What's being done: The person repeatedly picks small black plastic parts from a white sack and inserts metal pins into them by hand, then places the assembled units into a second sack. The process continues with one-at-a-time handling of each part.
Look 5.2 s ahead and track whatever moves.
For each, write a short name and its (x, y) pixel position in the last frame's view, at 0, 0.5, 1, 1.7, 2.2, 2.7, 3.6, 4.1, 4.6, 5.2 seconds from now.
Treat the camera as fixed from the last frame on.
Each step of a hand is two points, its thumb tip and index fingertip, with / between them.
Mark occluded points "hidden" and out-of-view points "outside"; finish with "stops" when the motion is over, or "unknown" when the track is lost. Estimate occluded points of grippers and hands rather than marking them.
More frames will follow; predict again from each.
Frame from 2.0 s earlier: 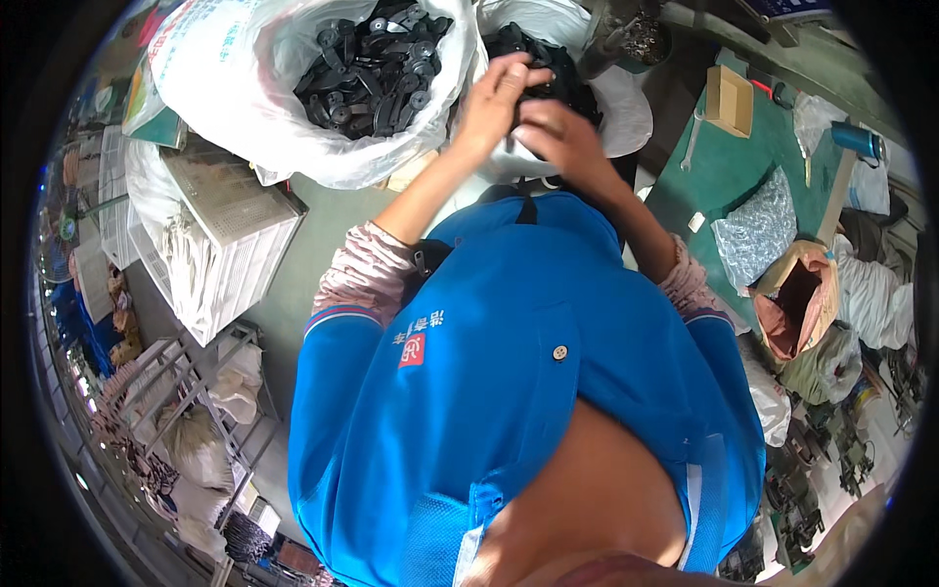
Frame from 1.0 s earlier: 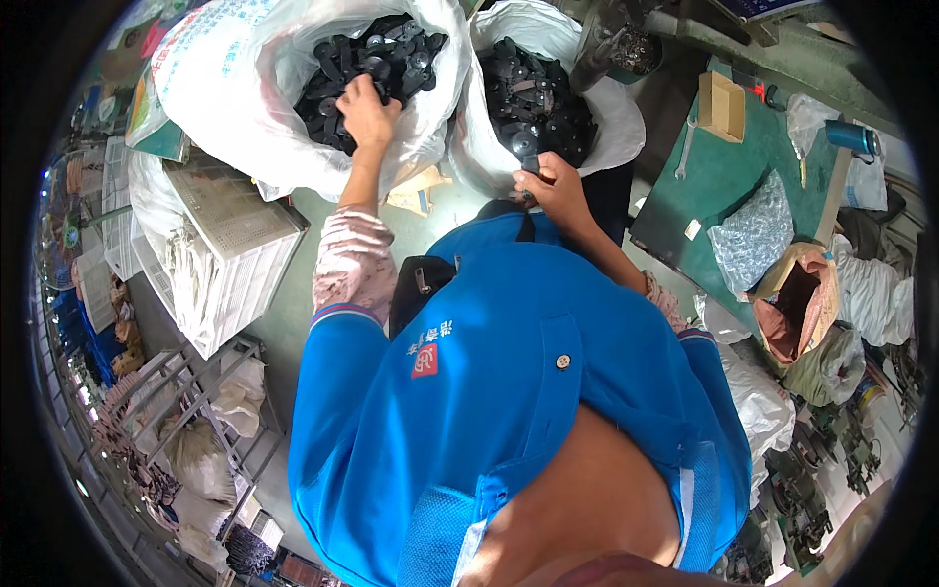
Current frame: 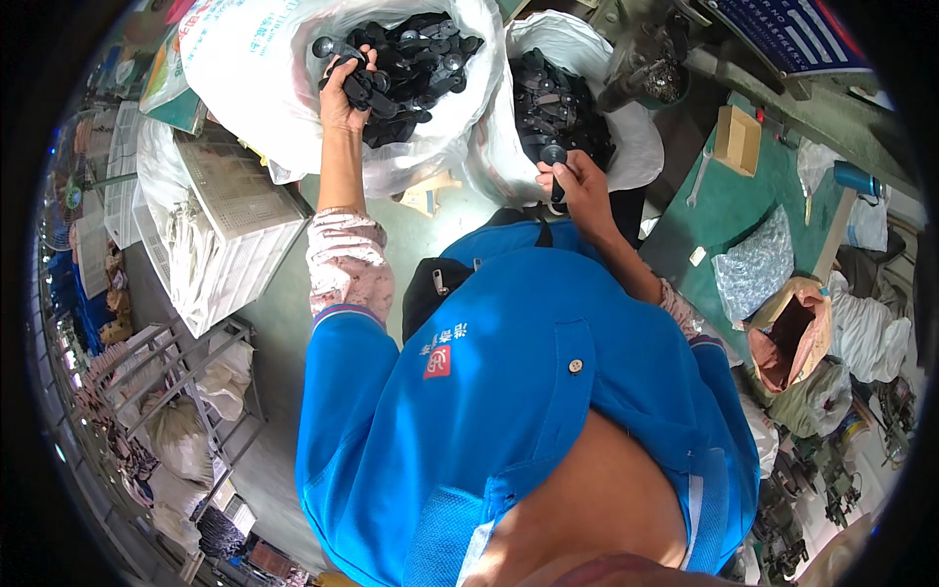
first bunch of black plastic straps: (357, 79) (513, 149) (535, 152) (537, 122) (550, 140) (558, 155) (566, 108) (561, 126) (556, 130) (544, 134)
black plastic strap with round end: (555, 164) (618, 112) (645, 95) (618, 53) hidden hidden hidden hidden hidden hidden
black plastic strap with round end: hidden hidden hidden hidden (605, 133) (600, 137) (626, 69) hidden hidden hidden
black plastic strap with round end: hidden hidden hidden hidden hidden hidden hidden (592, 149) (605, 158) (653, 76)
left hand: (352, 62)/(351, 50) (530, 137)/(555, 133) (556, 114)/(576, 119) (544, 100)/(554, 69) (562, 120)/(589, 108) (596, 160)/(595, 148) (573, 76)/(561, 68) (567, 102)/(562, 84) (577, 122)/(570, 103) (552, 107)/(559, 96)
right hand: (557, 165)/(552, 165) (638, 99)/(603, 66) (665, 99)/(655, 81) (630, 104)/(621, 96) (606, 144)/(599, 129) (610, 137)/(600, 124) (575, 136)/(579, 115) (588, 162)/(596, 144) (615, 141)/(589, 137) (682, 54)/(667, 58)

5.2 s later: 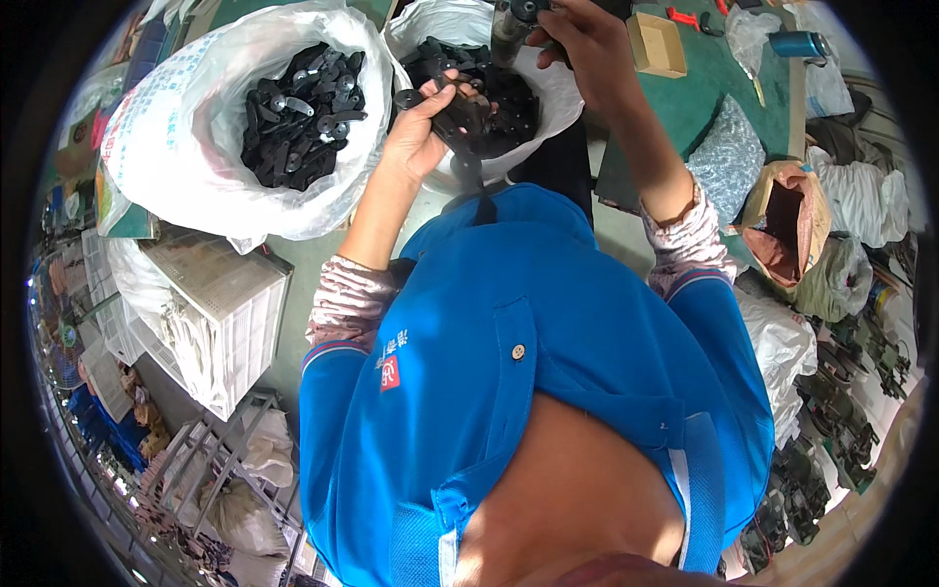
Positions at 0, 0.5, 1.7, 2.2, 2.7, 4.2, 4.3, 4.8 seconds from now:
first bunch of black plastic straps: (452, 114) (445, 84) (452, 103) (432, 87) (448, 94) hidden hidden hidden
black plastic strap with round end: hidden hidden (485, 99) (507, 10) (499, 11) hidden hidden hidden
black plastic strap with round end: hidden hidden hidden hidden (552, 71) (520, 18) (520, 18) hidden
black plastic strap with round end: hidden hidden hidden hidden hidden (555, 88) (568, 97) (586, 116)
left hand: (449, 85)/(454, 73) (436, 67)/(423, 52) (450, 88)/(455, 80) (444, 73)/(437, 60) (459, 85)/(455, 73) (360, 107)/(325, 86) (347, 117)/(313, 69) (359, 105)/(337, 70)
right hand: outside (528, 78)/(520, 70) (511, 114)/(485, 95) outside/(515, 0) (549, 69)/(546, 61) (545, 92)/(533, 99) (562, 98)/(550, 105) (579, 115)/(566, 119)

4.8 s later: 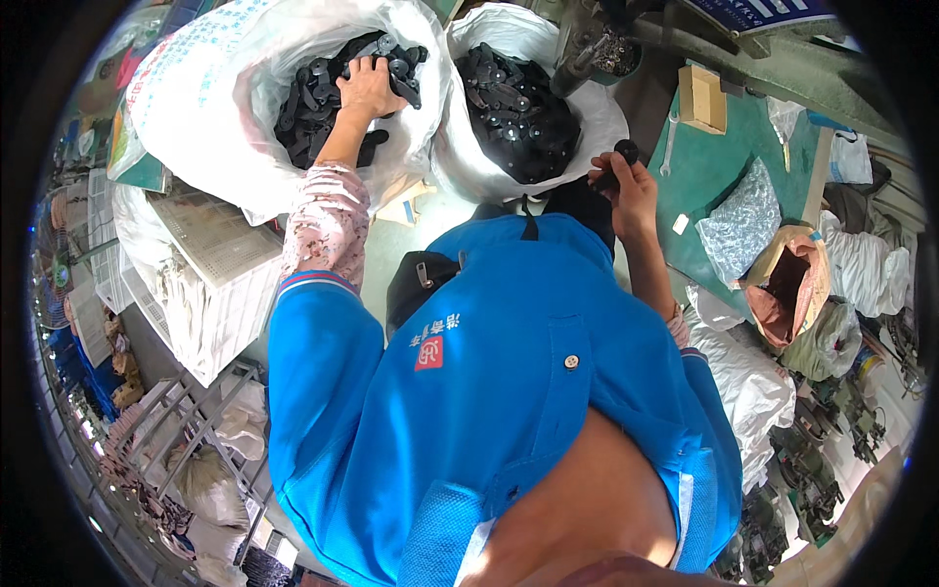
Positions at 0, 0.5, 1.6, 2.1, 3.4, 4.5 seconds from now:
second bunch of black plastic straps: (384, 76) (379, 78) (309, 99) (448, 120) (476, 90) (481, 101)
black plastic strap with round end: (624, 156) (613, 152) (568, 154) (530, 116) (576, 34) hidden
left hand: (399, 99)/(381, 59) (391, 109)/(385, 74) (308, 77)/(304, 79) (470, 99)/(489, 106) (494, 73)/(498, 77) (503, 92)/(501, 90)
right hand: (617, 154)/(604, 155) (607, 151)/(595, 154) (566, 156)/(560, 153) (540, 121)/(503, 91) (592, 36)/(582, 33) (565, 131)/(554, 123)

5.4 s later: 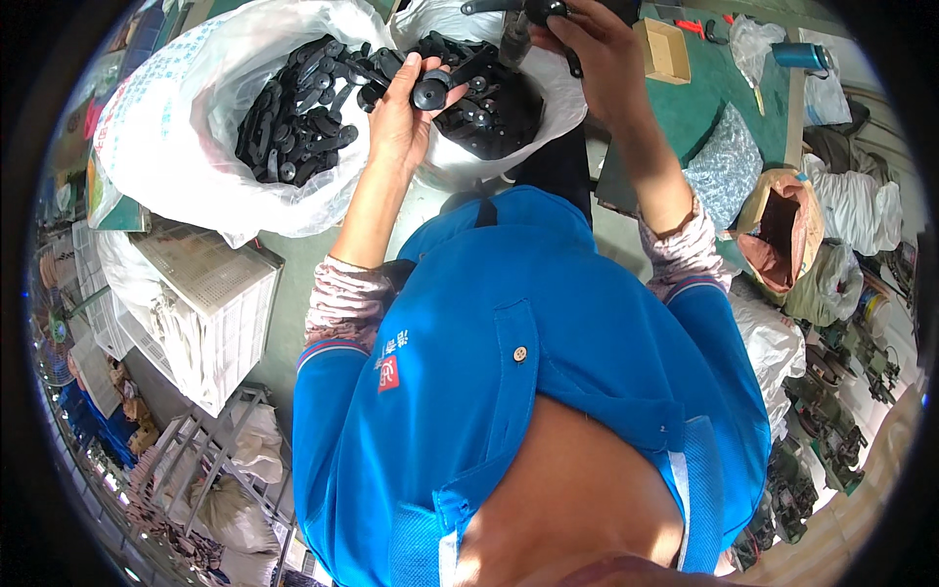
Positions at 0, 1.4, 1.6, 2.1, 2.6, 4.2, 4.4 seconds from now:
second bunch of black plastic straps: (425, 79) (483, 116) (463, 108) (453, 90) (452, 75) (460, 109) (468, 93)
black plastic strap with round end: hidden (528, 106) (530, 96) (516, 15) (513, 15) hidden hidden
black plastic strap with round end: hidden hidden hidden hidden (508, 101) (518, 14) (503, 12)
left hand: (413, 60)/(425, 63) (490, 137)/(535, 141) (485, 109)/(524, 114) (468, 85)/(491, 90) (449, 64)/(476, 58) (497, 99)/(495, 72) (474, 93)/(464, 55)
right hand: outside (548, 91)/(507, 75) (547, 86)/(521, 73) outside/(536, 2) (521, 115)/(516, 78) outside (517, 52)/(518, 33)

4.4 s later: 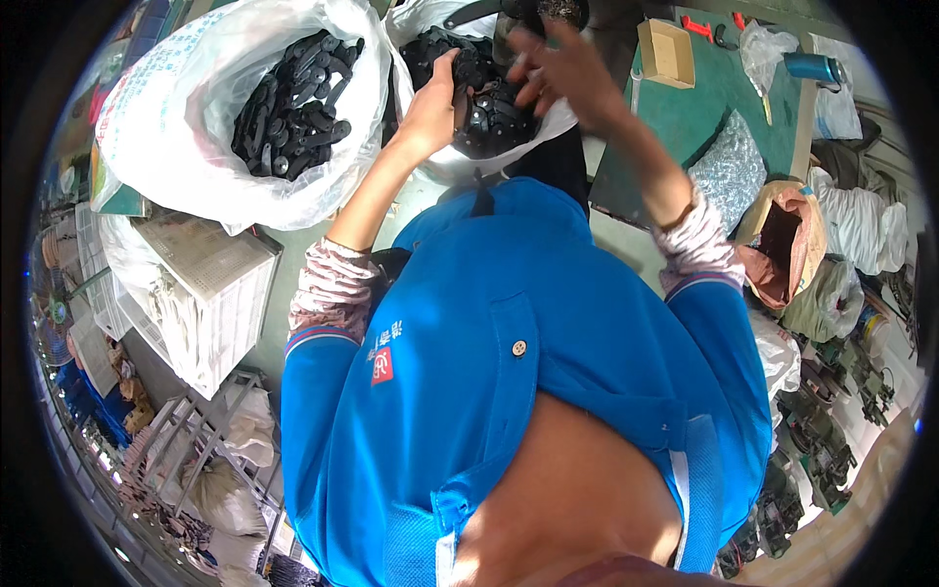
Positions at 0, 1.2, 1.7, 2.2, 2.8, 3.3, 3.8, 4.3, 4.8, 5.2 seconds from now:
black plastic strap with round end: hidden (419, 96) (464, 99) (494, 90) (527, 2) (519, 22) hidden hidden hidden hidden
left hand: (467, 92)/(458, 52) (416, 88)/(424, 75) (470, 100)/(470, 87) (470, 81)/(480, 79) outside (317, 98)/(305, 84) (282, 101)/(273, 96) (269, 97)/(262, 84) (265, 110)/(254, 101) (279, 119)/(273, 96)
right hand: (507, 51)/(512, 31) (553, 5)/outside (511, 75)/(507, 67) (535, 101)/(531, 93) (549, 23)/(539, 38) (547, 35)/(533, 53) (490, 109)/(498, 90) (494, 146)/(494, 131) (481, 154)/(479, 143) (388, 71)/(387, 58)

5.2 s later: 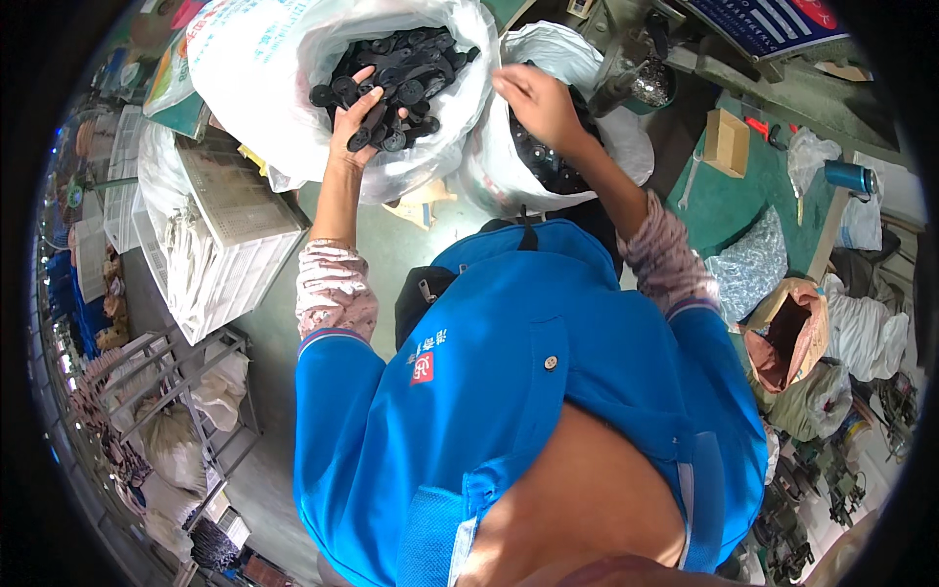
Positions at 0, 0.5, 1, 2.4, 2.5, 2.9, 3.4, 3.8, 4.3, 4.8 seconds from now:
third bunch of black plastic straps: (374, 109) (394, 114) (410, 99) (436, 73) (454, 69) (520, 85) (530, 94) (540, 96) (555, 126) (542, 135)
black plastic strap with round end: hidden hidden hidden (531, 124) (522, 150) (578, 160) (630, 60) (622, 57) hidden hidden
left hand: (378, 91)/(376, 69) (397, 93)/(403, 78) (374, 79)/(401, 80) (447, 53)/(426, 35) (466, 50)/(438, 30) (534, 62)/(514, 32) (532, 73)/(531, 60) (542, 73)/(545, 60) (564, 104)/(588, 107) (547, 103)/(570, 111)
right hand: (496, 86)/(495, 74) (430, 73)/(431, 65) (425, 82)/(434, 67) (538, 93)/(523, 95) (530, 128)/(512, 133) (582, 138)/(571, 128) (645, 51)/(637, 72) (587, 152)/(590, 128) (588, 161)/(583, 154) (585, 181)/(589, 177)

